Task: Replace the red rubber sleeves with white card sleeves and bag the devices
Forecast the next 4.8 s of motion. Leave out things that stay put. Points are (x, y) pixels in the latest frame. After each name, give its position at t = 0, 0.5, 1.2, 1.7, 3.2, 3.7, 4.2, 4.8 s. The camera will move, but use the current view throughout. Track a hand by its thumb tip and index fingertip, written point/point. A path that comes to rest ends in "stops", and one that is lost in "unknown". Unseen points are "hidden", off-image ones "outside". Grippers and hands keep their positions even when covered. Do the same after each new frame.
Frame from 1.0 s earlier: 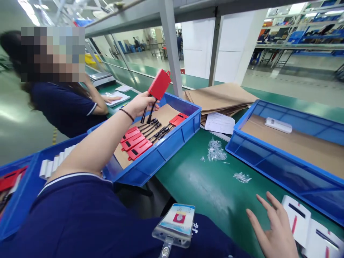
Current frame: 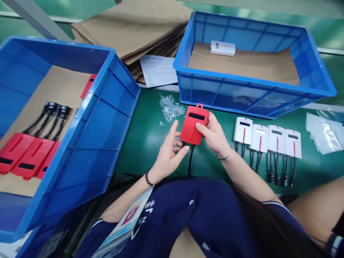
red device with two black cables: (194, 125) (183, 129) (179, 126) (181, 133) (178, 135) (178, 131) (162, 128) (177, 115)
left hand: (188, 146)/(181, 124) (189, 143)/(188, 127) (180, 145)/(181, 128) (186, 144)/(185, 131) (186, 147)/(181, 128) (185, 146)/(180, 128) (167, 135)/(165, 127) (175, 123)/(183, 115)
right hand: (195, 124)/(196, 109) (195, 119)/(194, 116) (175, 141)/(170, 126) (188, 125)/(186, 123) (179, 126)/(180, 129) (179, 125)/(187, 122) (207, 111)/(207, 111) (185, 151)/(182, 149)

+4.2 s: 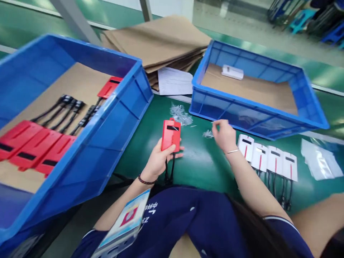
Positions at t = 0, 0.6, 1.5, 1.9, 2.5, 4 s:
red device with two black cables: (171, 136) (190, 127) (252, 144) (271, 144) (237, 126) (216, 137)
white front cover with window: (233, 72) (233, 72) (231, 71) (219, 90) (187, 147) (183, 152)
plain white back cover: (233, 74) (233, 74) (233, 71) (223, 88) (188, 147) (183, 149)
left hand: (177, 144)/(174, 136) (189, 135)/(195, 127) (232, 74)/(231, 68) (228, 87)/(211, 83) (185, 148)/(179, 144) (176, 151)/(175, 153)
right hand: (214, 126)/(214, 126) (195, 162)/(190, 159) (225, 149)/(217, 143) (233, 145)/(228, 141) (203, 155)/(206, 133) (196, 158)/(196, 153)

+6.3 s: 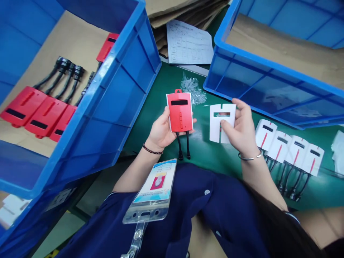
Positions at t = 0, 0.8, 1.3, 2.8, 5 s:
red device with two black cables: (180, 112) (207, 122) (208, 123) (197, 120) (202, 115)
white front cover with window: (222, 123) (207, 121) (208, 123) (197, 120) (202, 115)
left hand: (168, 105)/(188, 106) (197, 111)/(212, 111) (209, 127)/(209, 116) (196, 125)/(198, 120) (188, 134)/(195, 123)
right hand: (220, 120)/(229, 101) (217, 105)/(218, 101) (222, 104)/(216, 105) (205, 126)/(210, 124) unknown

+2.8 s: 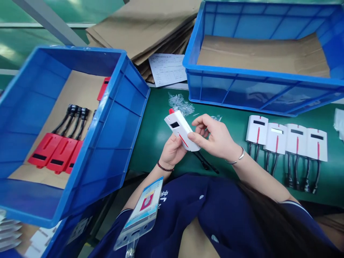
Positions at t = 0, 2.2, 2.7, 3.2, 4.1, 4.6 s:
red device with two black cables: (182, 130) (184, 126) (187, 126) (181, 120) (192, 132) (199, 139)
white front cover with window: (182, 130) (184, 126) (187, 126) (181, 120) (192, 132) (199, 139)
left hand: (182, 136)/(186, 130) (173, 146)/(183, 133) (179, 143)/(182, 134) (174, 138)/(176, 130) (186, 146)/(184, 143) (185, 152)/(186, 147)

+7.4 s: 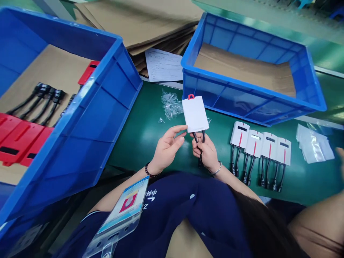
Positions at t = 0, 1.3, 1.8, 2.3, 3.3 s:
brown cardboard liner sheet: (245, 70) (245, 70) (245, 70) (261, 44) outside
left hand: (186, 138)/(187, 128) (215, 153)/(216, 143) unknown

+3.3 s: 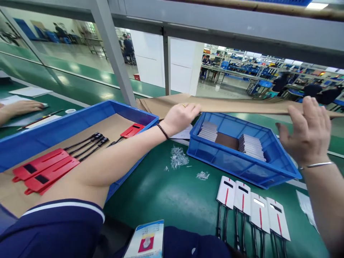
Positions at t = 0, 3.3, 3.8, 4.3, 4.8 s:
brown cardboard liner sheet: (247, 107) (171, 105) stops
red device with two black cables: (133, 130) (133, 131) (147, 117) (167, 97) (195, 166)
left hand: (192, 110)/(196, 108) (131, 134)/(129, 127) unknown

